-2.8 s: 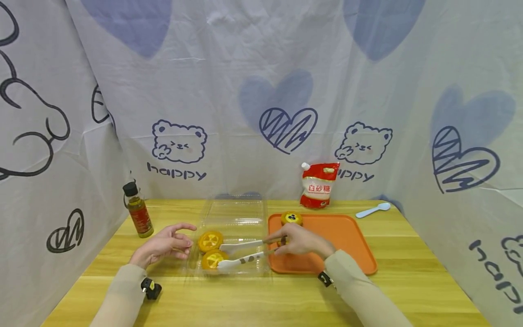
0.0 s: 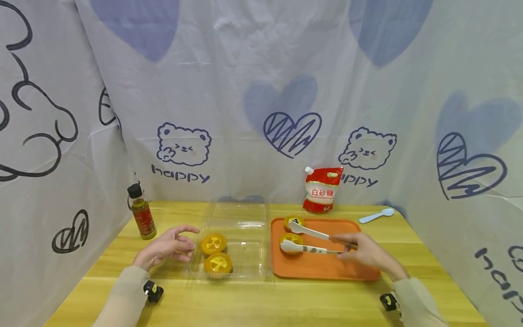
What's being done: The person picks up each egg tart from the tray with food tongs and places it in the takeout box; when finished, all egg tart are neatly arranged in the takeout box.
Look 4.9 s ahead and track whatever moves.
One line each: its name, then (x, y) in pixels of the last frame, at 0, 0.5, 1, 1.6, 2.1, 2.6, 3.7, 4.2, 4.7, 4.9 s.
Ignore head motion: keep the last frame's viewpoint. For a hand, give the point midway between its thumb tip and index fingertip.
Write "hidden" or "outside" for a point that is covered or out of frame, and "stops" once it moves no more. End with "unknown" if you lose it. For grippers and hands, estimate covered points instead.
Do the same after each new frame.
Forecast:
white-tipped food tongs: (317, 243) (317, 245) (318, 245) (317, 245) (315, 243) (315, 236) (293, 233) (281, 235) (272, 239) (269, 239)
yellow-topped egg tart: (291, 243) (291, 243) (291, 243) (291, 243) (288, 239) (286, 229) (263, 224) (253, 230) (244, 237) (242, 238)
right hand: (328, 242) (328, 244) (328, 244) (328, 245) (327, 243) (326, 237) (304, 236) (293, 236) (283, 238) (281, 237)

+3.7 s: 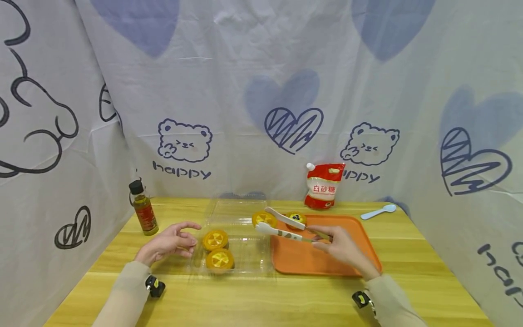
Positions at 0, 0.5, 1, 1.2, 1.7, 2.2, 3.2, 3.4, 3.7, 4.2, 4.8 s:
white-tipped food tongs: (294, 230) (282, 232) (273, 236) (270, 235) (265, 237) (265, 238) (268, 237) (271, 235) (281, 232) (303, 226) (318, 225)
yellow-topped egg tart: (264, 221) (254, 226) (245, 234) (243, 234) (240, 239) stops
right hand: (305, 233) (294, 233) (284, 234) (282, 234) (276, 235) (277, 234) (282, 234) (285, 233) (293, 232) (311, 227) (328, 227)

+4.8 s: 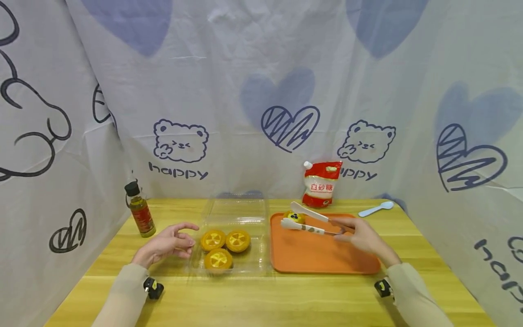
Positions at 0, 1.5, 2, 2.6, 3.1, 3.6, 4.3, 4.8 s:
white-tipped food tongs: (316, 223) (317, 224) (316, 224) (313, 221) (304, 222) (291, 228) (281, 240) (277, 246)
blueberry egg tart: (294, 218) (294, 219) (293, 218) (286, 214) (277, 216) (262, 225) (254, 243) (249, 254)
right hand: (326, 226) (325, 224) (325, 224) (322, 222) (315, 223) (305, 228) (294, 236) (291, 239)

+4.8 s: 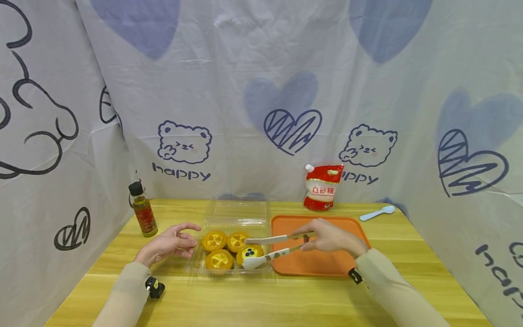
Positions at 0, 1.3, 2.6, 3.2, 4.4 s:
white-tipped food tongs: (278, 247) (278, 246) (286, 239) (302, 235) (336, 236)
right hand: (292, 240) (291, 238) (298, 236) (314, 235) (347, 239)

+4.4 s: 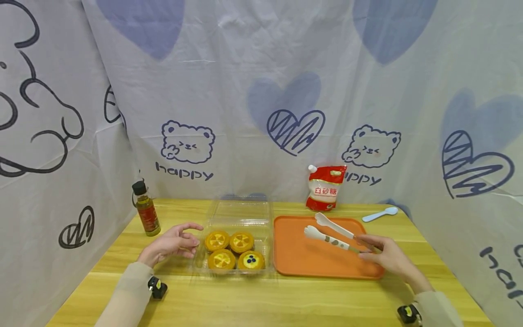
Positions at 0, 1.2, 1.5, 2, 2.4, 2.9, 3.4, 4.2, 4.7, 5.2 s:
white-tipped food tongs: (339, 237) (368, 235) (377, 236) (395, 242) (399, 246) (397, 249) stops
right hand: (349, 240) (373, 244) (383, 248) (392, 251) (400, 252) (393, 255) (391, 256) (392, 256) (386, 249) (351, 244)

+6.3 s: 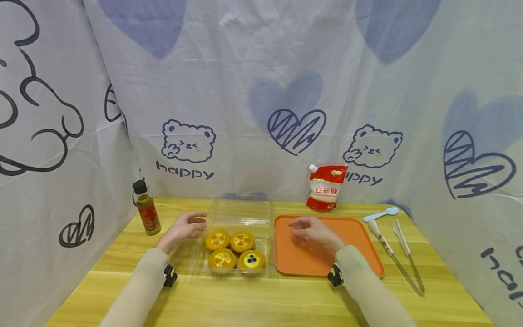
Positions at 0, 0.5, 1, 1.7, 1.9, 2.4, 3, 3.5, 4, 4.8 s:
clear plastic takeout box: (238, 239) (238, 239) (239, 239) (238, 229) (238, 227) (237, 226) (236, 235) (235, 240) stops
left hand: (208, 216) (210, 212) (214, 212) (207, 202) (206, 201) (206, 203) (202, 205) (202, 217) (201, 224) (198, 239)
right hand: (288, 226) (273, 217) (272, 215) (273, 206) (273, 202) (271, 203) (271, 209) (270, 218) (270, 226) (270, 240)

